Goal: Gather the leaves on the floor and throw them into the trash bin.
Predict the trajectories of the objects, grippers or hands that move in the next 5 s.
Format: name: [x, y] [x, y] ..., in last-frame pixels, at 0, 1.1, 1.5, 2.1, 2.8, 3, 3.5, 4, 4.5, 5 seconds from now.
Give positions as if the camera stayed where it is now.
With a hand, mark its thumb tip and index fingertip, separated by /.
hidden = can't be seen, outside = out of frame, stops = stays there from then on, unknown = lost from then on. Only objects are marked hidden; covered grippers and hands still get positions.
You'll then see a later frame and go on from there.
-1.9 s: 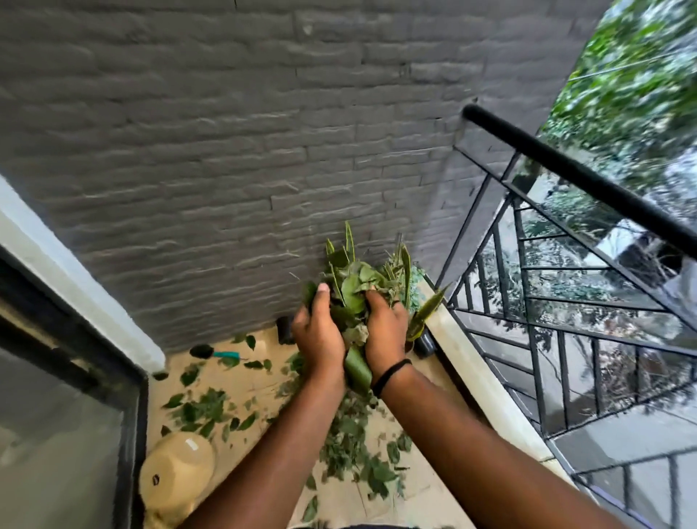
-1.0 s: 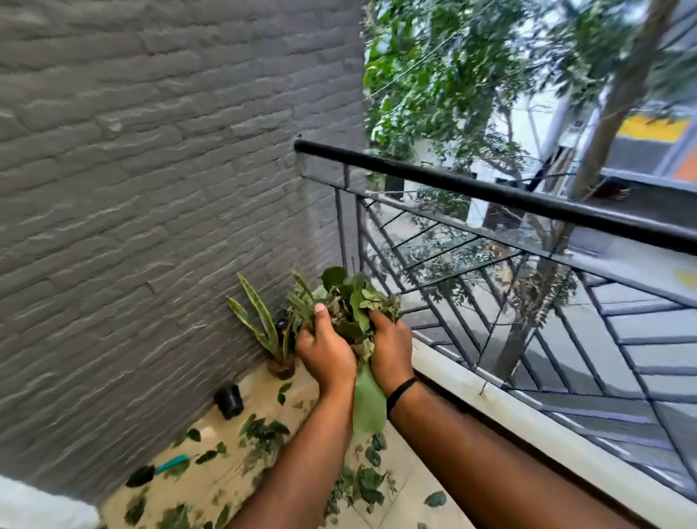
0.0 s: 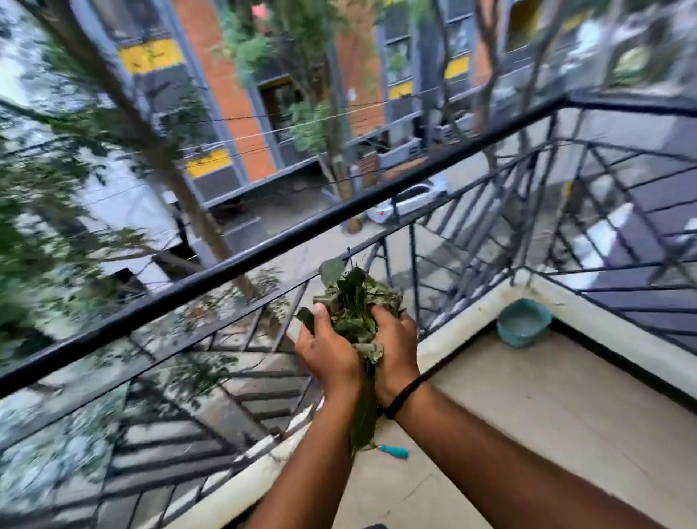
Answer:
bunch of green leaves: [355, 308] outside outside outside outside outside stops
single green leaf: hidden hidden [600, 369] [600, 369] [600, 369] [600, 369] [600, 369] [600, 369] [600, 376] outside
left hand: [324, 305]/[339, 307] outside outside outside outside outside outside [613, 385]/[609, 389] [599, 410]/[589, 406] outside
right hand: [374, 309]/[369, 302] outside outside outside outside outside outside [633, 382]/[639, 387] [635, 405]/[635, 408] outside

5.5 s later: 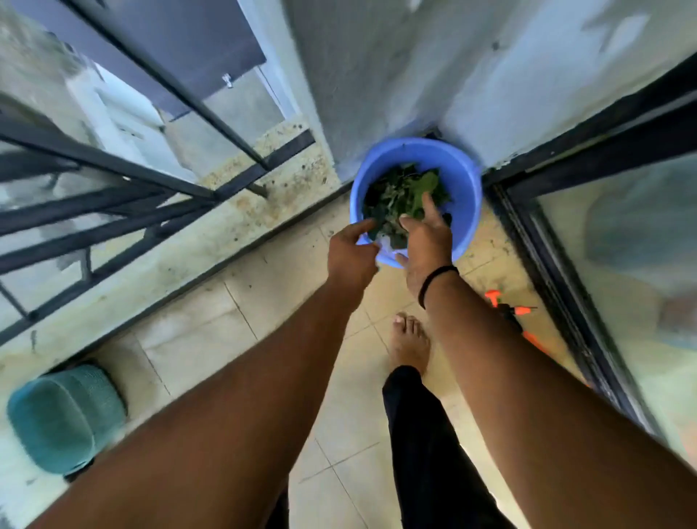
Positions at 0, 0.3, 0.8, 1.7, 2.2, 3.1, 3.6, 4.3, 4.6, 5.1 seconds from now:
left hand: [371, 253]/[375, 229] [404, 286]/[411, 309] unknown
right hand: [395, 218]/[412, 193] [583, 254]/[575, 230] unknown

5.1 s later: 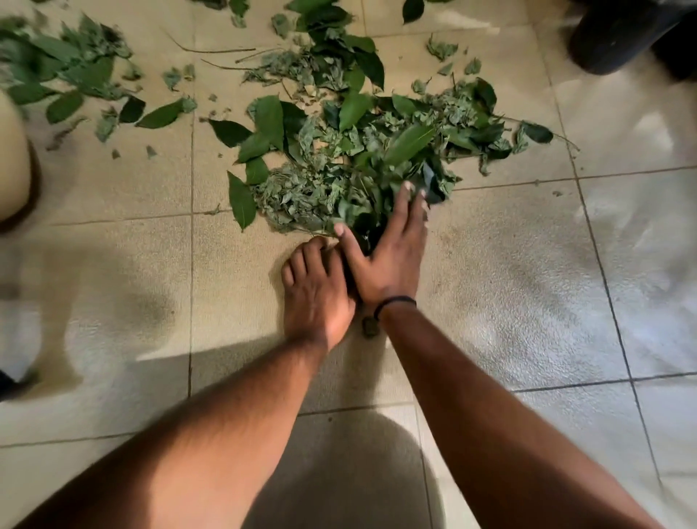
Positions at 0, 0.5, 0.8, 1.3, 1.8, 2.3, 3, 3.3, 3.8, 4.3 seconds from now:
bunch of green and dried leaves: [354, 196] [353, 205] [357, 207] [373, 198] [364, 171] [379, 131] [420, 165] [420, 173] [593, 373] hidden
left hand: [344, 287]/[327, 253] [349, 263]/[328, 245] [316, 210]/[273, 200] [340, 219]/[328, 209] [351, 220]/[329, 196] [353, 220]/[313, 189] [352, 212]/[313, 192] [382, 115]/[308, 88] [423, 160]/[417, 225] unknown
right hand: [344, 220]/[402, 184] [357, 304]/[389, 265] [328, 301]/[390, 245] [323, 266]/[388, 199] [361, 206]/[363, 170] [407, 146]/[411, 110] [426, 179]/[435, 168] [414, 170]/[419, 154] [525, 414]/[452, 316] unknown

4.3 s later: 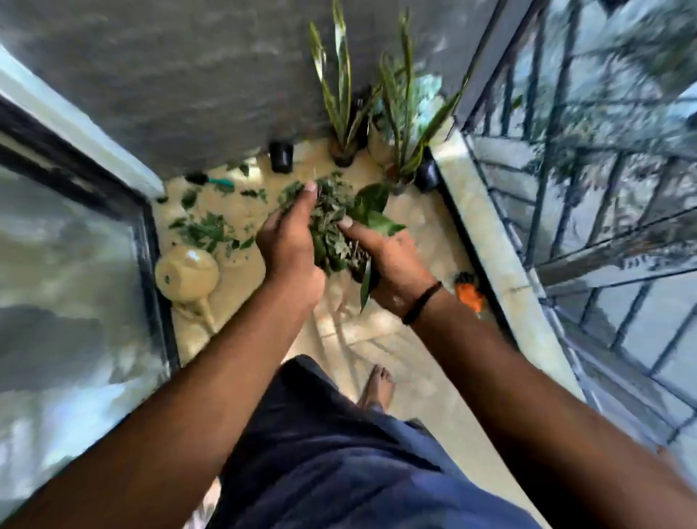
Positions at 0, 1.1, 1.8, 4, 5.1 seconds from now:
bunch of green and dried leaves: [343, 227] outside hidden outside outside
left hand: [319, 187]/[321, 193] outside unknown
right hand: [341, 223]/[336, 211] outside unknown

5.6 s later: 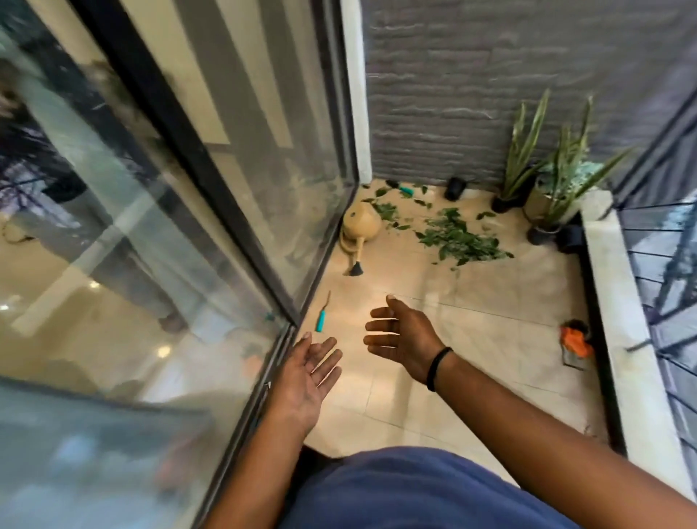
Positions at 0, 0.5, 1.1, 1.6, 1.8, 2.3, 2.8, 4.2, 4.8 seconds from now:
left hand: [317, 336]/[327, 347] [360, 229]/[365, 232] [458, 195]/[461, 196] [445, 274]/[449, 271] [430, 282]/[449, 273] [435, 263]/[458, 249] [435, 264]/[458, 249] [442, 260]/[455, 237] [444, 260]/[457, 236]
right hand: [388, 298]/[372, 317] [451, 203]/[439, 211] [476, 198]/[471, 201] [465, 276]/[464, 275] [454, 290]/[453, 289] [462, 265]/[460, 256] [453, 277]/[447, 270] [494, 244]/[508, 242] [491, 238]/[502, 237]

